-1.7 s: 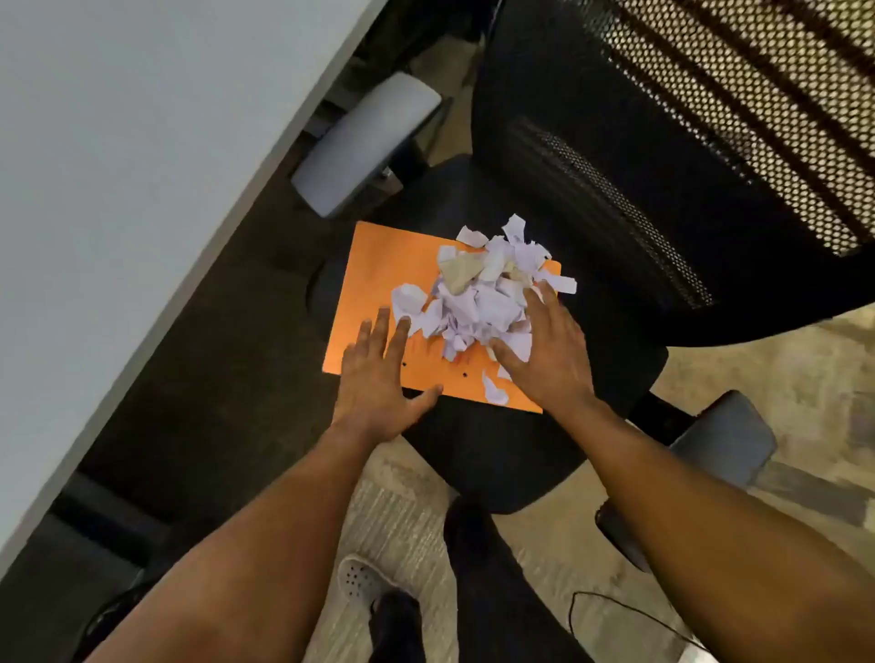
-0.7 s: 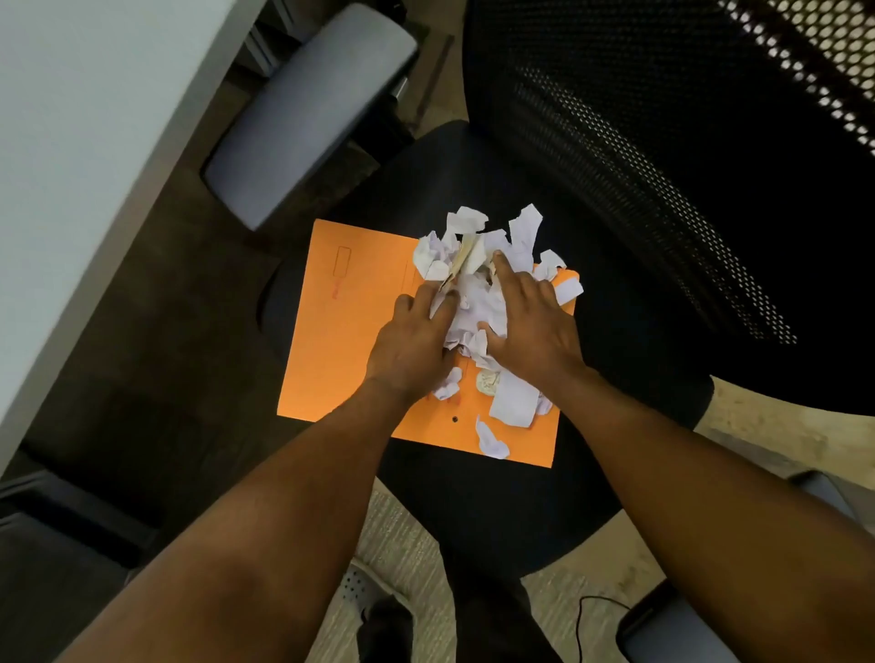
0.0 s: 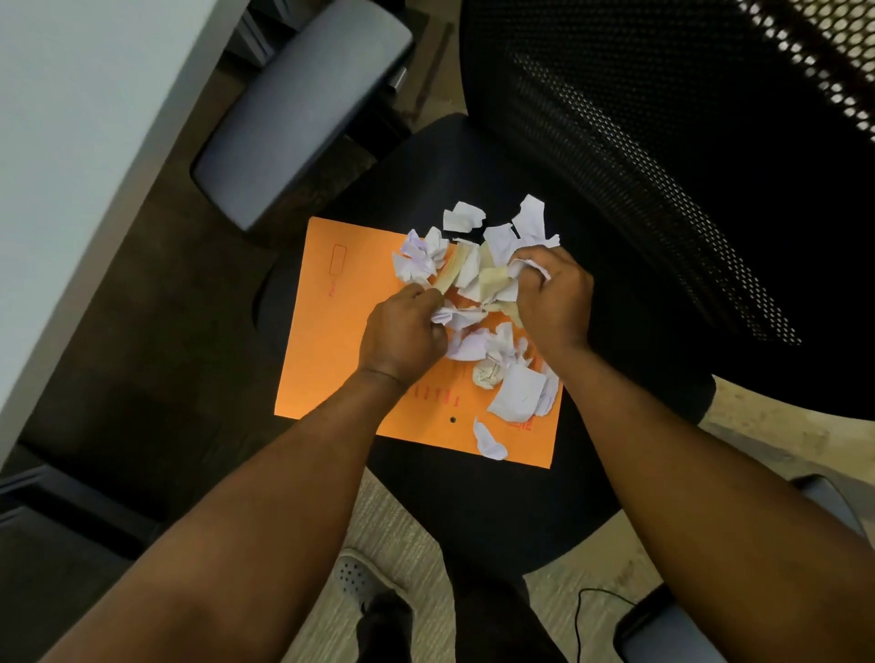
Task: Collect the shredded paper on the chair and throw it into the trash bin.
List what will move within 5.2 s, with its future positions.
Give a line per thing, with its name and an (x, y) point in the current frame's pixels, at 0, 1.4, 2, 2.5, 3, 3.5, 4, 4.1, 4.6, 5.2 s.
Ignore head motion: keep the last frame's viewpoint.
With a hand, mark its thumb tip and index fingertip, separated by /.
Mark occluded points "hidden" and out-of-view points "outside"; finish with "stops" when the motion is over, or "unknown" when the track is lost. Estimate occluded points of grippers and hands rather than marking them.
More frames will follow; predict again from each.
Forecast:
shredded paper scraps: (481, 301) (128, 596) outside outside (486, 303) (486, 303) (486, 303) (486, 303) (486, 303) (490, 296)
left hand: (428, 324)/(431, 320) (120, 604)/(127, 618) outside outside outside outside outside/(115, 633) outside/(156, 592) (384, 455)/(349, 372) (467, 373)/(474, 283)
right hand: (536, 267)/(515, 255) (175, 514)/(138, 555) outside outside outside outside outside/(146, 623) outside/(212, 579) (467, 447)/(541, 384) (454, 372)/(506, 298)

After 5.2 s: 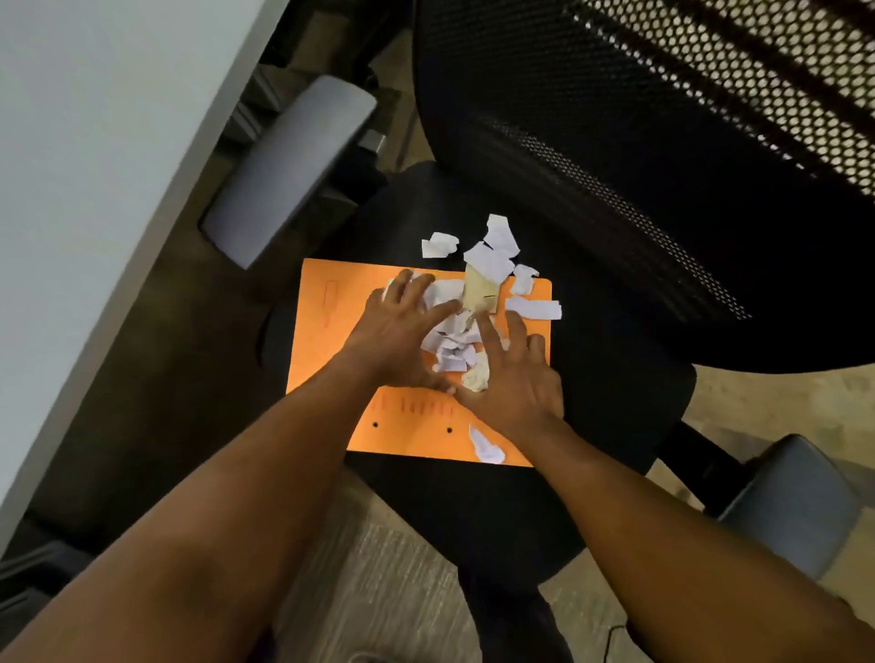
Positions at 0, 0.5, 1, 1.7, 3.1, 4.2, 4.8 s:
shredded paper scraps: (472, 312) (460, 343) (441, 346) (204, 579) (485, 288) stops
left hand: (458, 384)/(456, 301) (433, 376)/(426, 351) (397, 358)/(398, 355) outside outside outside (348, 521)/(323, 472)
right hand: (446, 383)/(485, 310) (498, 378)/(493, 356) (470, 343)/(490, 366) (112, 637)/(167, 653) outside outside/(177, 655) (459, 471)/(495, 422)

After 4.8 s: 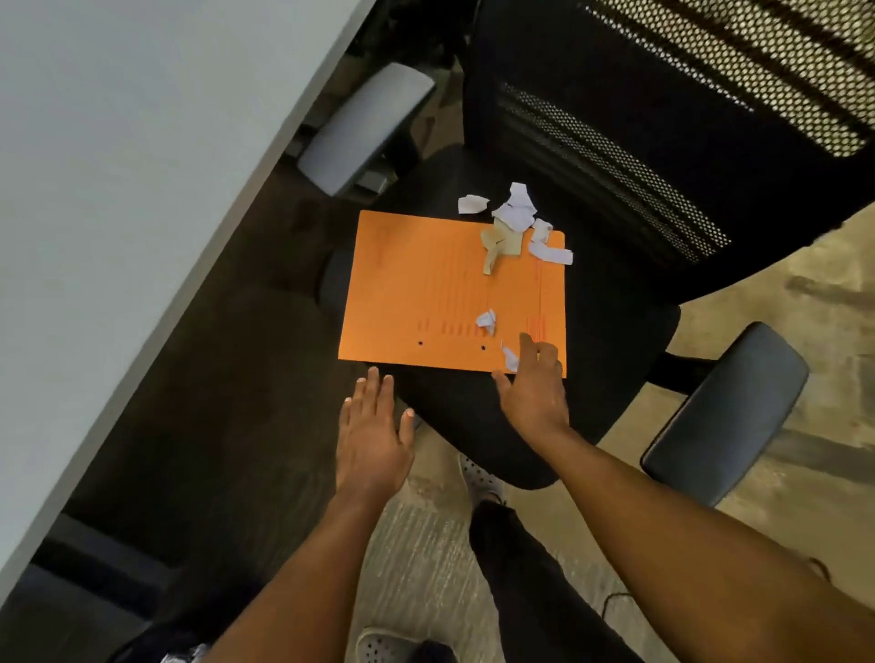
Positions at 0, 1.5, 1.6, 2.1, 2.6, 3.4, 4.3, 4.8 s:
shredded paper scraps: (511, 231) (515, 231) (515, 228) (507, 222) (509, 228) (527, 227) (515, 259) (465, 274)
left hand: (406, 406)/(382, 372) (498, 243)/(498, 216) (495, 244)/(501, 212) (469, 197)/(477, 193) (511, 243)/(490, 215) (414, 256)/(427, 263) (427, 271)/(416, 280) (318, 316)/(340, 356)
right hand: (496, 371)/(525, 333) (533, 235)/(544, 233) (541, 232)/(547, 232) (503, 197)/(530, 181) (517, 208)/(528, 208) (528, 220)/(522, 218) (504, 258)/(514, 248) (430, 252)/(447, 296)

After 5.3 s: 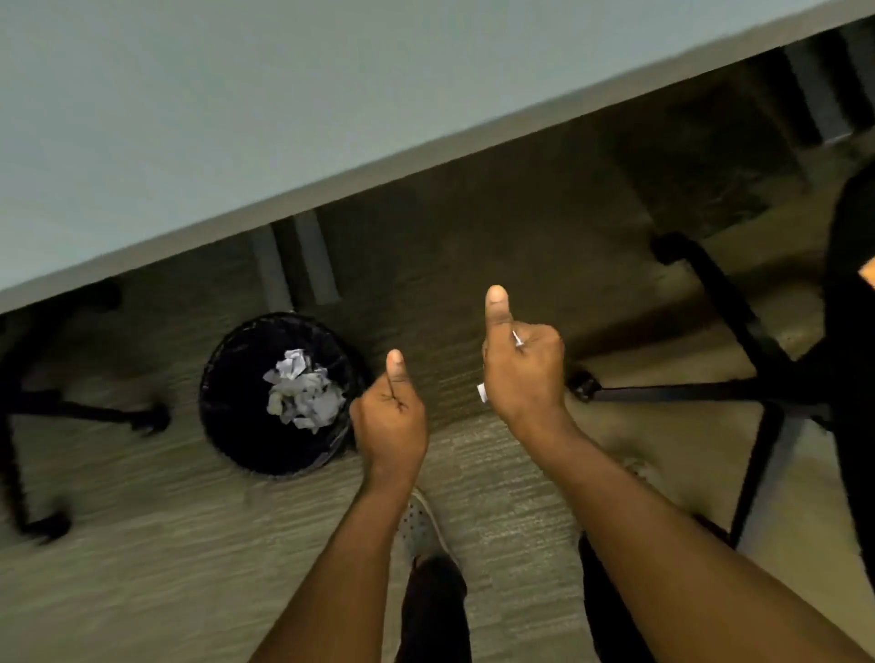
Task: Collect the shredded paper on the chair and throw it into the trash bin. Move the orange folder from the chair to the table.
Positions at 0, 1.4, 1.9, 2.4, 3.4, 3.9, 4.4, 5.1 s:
shredded paper scraps: (509, 349) (295, 386) (295, 386) (295, 386) (295, 386) (295, 386) (295, 386) hidden
orange folder: (867, 273) (867, 273) (867, 273) (867, 273) outside outside hidden outside
left hand: (394, 356)/(404, 411) (270, 431)/(283, 423) (521, 426)/(515, 437) outside outside outside unknown
right hand: (493, 292)/(496, 375) (269, 405)/(298, 412) (533, 381)/(533, 372) outside outside outside unknown

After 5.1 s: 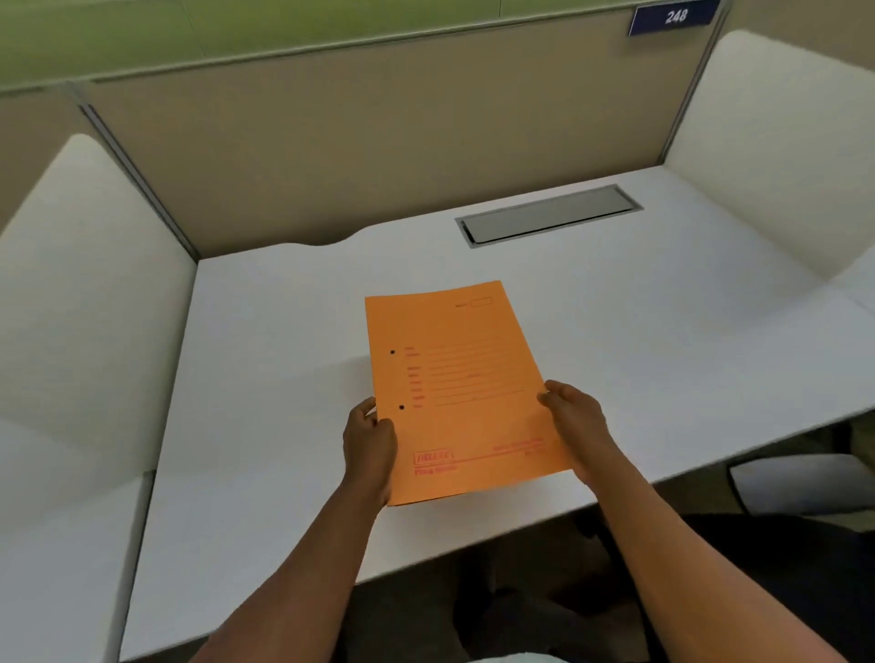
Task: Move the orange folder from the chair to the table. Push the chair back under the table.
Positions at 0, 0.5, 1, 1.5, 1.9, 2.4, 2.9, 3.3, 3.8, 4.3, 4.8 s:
orange folder: (458, 388) (434, 285) (424, 263) stops
black mesh office chair: (779, 574) (779, 574) (779, 574) (779, 574) (779, 574) (779, 574) (779, 574) (779, 574) (779, 574) (779, 574) outside
left hand: (388, 421)/(383, 397) (385, 306)/(389, 294) (385, 276)/(369, 272) (413, 293)/(388, 278) (411, 285)/(386, 273) (421, 336)/(387, 310) (430, 545)/(380, 472) outside/(545, 616) outside unknown
right hand: (544, 394)/(544, 381) (492, 280)/(486, 277) (467, 256)/(476, 256) (447, 283)/(465, 264) (446, 277)/(465, 257) (463, 319)/(485, 289) (488, 547)/(517, 455) outside/(777, 661) outside unknown

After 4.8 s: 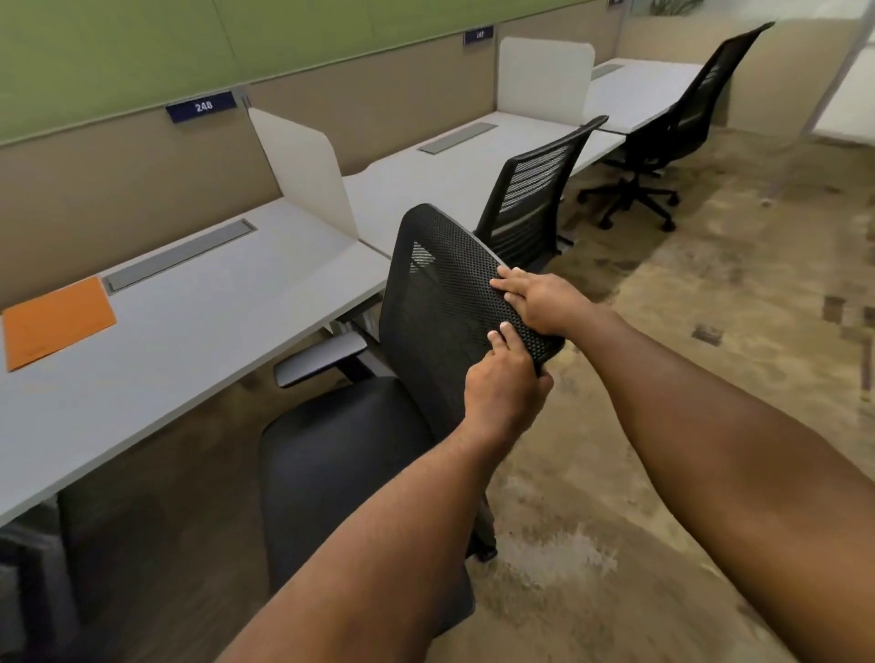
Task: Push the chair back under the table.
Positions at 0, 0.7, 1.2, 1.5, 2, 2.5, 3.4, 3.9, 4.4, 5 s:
black mesh office chair: (431, 396) (444, 449) (372, 548) (353, 552) (348, 545) (359, 543) (345, 579) (297, 576) (227, 528) (171, 472)
left hand: (539, 370)/(499, 322) (471, 534)/(462, 453) outside/(225, 619) outside/(56, 655) (8, 642)/(24, 638) outside outside outside outside outside
right hand: (507, 293)/(492, 278) (487, 421)/(500, 382) (329, 562)/(361, 548) (417, 512)/(445, 496) (460, 490)/(464, 504) (400, 491)/(422, 449) (367, 504)/(387, 434) (268, 471)/(287, 393) (157, 410)/(176, 342) (87, 348)/(114, 303)

